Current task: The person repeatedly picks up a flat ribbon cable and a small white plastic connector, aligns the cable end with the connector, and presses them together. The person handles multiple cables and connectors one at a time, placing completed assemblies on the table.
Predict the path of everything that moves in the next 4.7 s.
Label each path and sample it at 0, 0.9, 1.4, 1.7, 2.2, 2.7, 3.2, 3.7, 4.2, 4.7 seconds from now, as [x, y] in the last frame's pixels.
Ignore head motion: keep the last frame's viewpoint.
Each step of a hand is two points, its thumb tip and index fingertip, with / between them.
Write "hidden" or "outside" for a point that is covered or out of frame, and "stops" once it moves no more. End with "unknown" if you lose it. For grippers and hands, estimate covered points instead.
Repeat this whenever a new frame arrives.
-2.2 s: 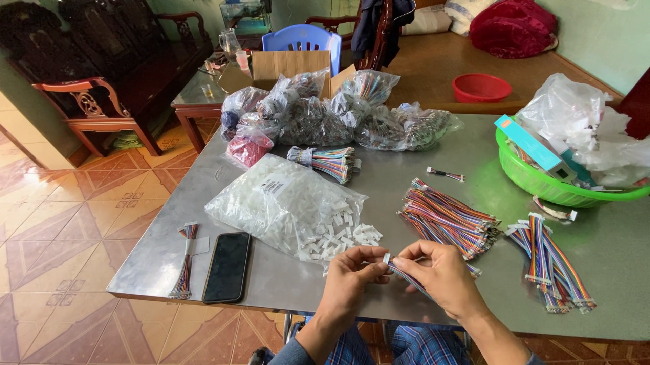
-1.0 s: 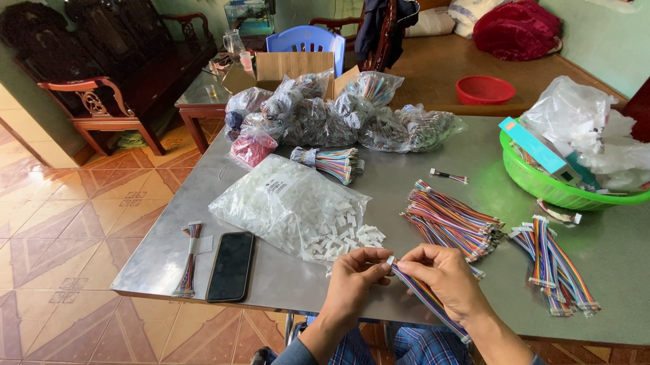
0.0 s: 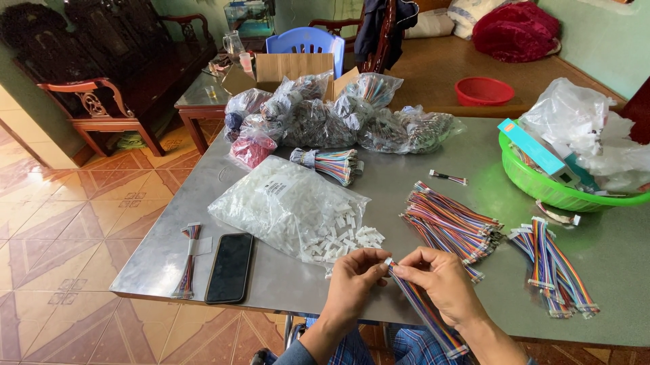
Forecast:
rainbow ribbon cable: [426, 310] [416, 310] [419, 309] [419, 301] [419, 308] [415, 306] [420, 309] [422, 307] [420, 301] [406, 289]

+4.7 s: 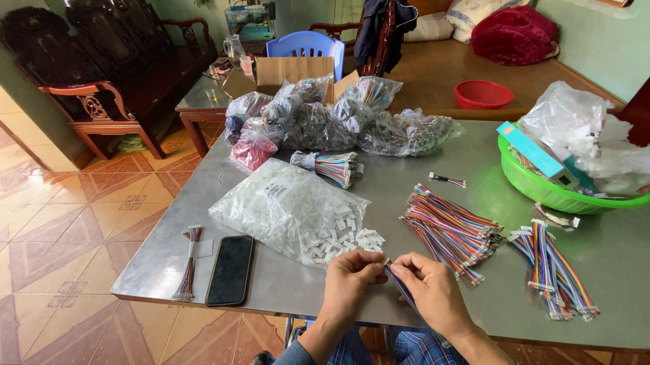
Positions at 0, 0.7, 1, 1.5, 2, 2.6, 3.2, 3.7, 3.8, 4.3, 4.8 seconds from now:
rainbow ribbon cable: [405, 291] [401, 288] [394, 284] [409, 301] [404, 314] [534, 266] [546, 268] stops
left hand: [383, 264]/[384, 259] [382, 256]/[388, 267] [385, 258]/[386, 272] [382, 255]/[379, 270] [376, 252]/[365, 273] [373, 250]/[376, 258] [406, 283]/[400, 263] [392, 268]/[394, 270] [393, 269]/[393, 270] [403, 280]/[399, 275] [399, 274]/[398, 273]
right hand: [394, 267]/[393, 278] [393, 265]/[389, 274] [389, 268]/[388, 279] [387, 269]/[388, 277] [377, 278]/[384, 291] [521, 228]/[532, 232] [418, 239]/[426, 224] [451, 218]/[455, 217] [470, 211]/[479, 197] [446, 219]/[449, 228] [434, 232]/[434, 213]

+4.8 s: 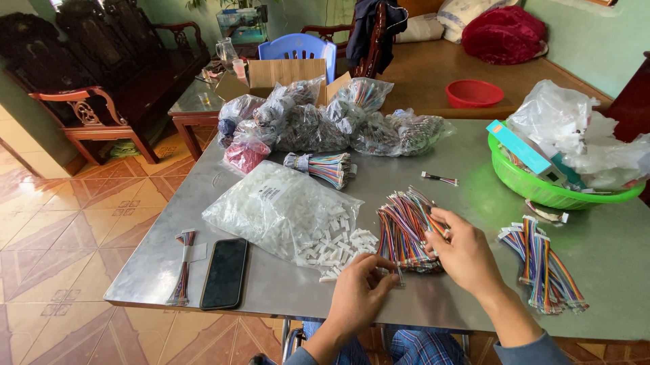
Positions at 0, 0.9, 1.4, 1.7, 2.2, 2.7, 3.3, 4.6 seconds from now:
rainbow ribbon cable: [429, 213] [411, 231] [394, 236] [377, 245] [374, 210] [399, 237] [390, 234] [413, 240]
left hand: [396, 275]/[395, 274] [379, 276]/[380, 251] [363, 251]/[367, 241] [358, 253]/[360, 257] [335, 236]/[339, 231] [394, 277]/[391, 278] [390, 270]/[387, 280] [396, 280]/[393, 287]
right hand: [430, 232]/[429, 214] [390, 250]/[393, 239] [423, 227]/[427, 211] [375, 259]/[382, 235] [403, 244]/[406, 230] [418, 234]/[398, 260] [387, 268]/[390, 274] [394, 267]/[401, 267]

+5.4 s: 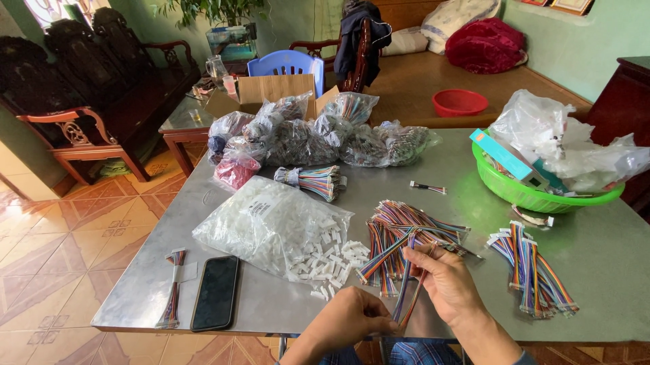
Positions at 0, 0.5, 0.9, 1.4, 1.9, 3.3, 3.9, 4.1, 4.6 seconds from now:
rainbow ribbon cable: [409, 287] [389, 316] [391, 319] [390, 315] [392, 317] [403, 319] [400, 286] [407, 311] [399, 285]
left hand: [398, 328]/[387, 333] [378, 272]/[372, 280] [376, 270]/[374, 278] [377, 270]/[372, 280] [376, 271]/[374, 279] [377, 273]/[365, 278] [371, 269]/[364, 279] [373, 270]/[364, 280] [369, 265]/[363, 280]
right hand: [407, 254]/[412, 252] [371, 282]/[382, 292] [371, 285]/[387, 294] [373, 282]/[380, 291] [374, 283]/[383, 290] [376, 285]/[389, 293] [373, 281]/[380, 292] [374, 278]/[381, 291] [375, 274]/[380, 287]

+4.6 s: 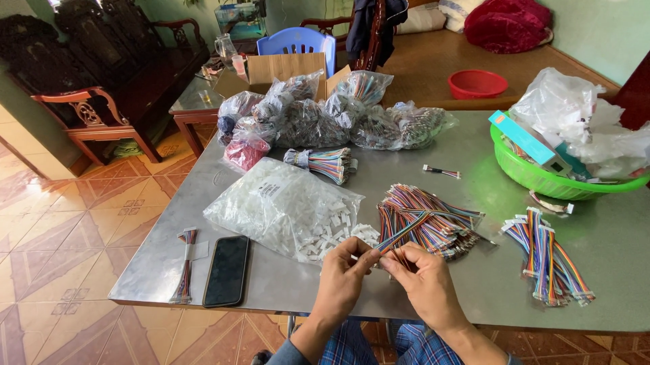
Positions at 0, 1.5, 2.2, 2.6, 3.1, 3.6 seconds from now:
rainbow ribbon cable: [408, 272] [421, 286] [414, 273] [414, 265] stops
small white plastic connector: hidden [327, 266] [380, 258] [376, 250] [380, 252] [381, 253]
left hand: [378, 250]/[371, 265] [337, 278]/[328, 265] [378, 261]/[376, 262] [373, 247]/[379, 241] [377, 249]/[383, 242] [378, 251]/[383, 246]

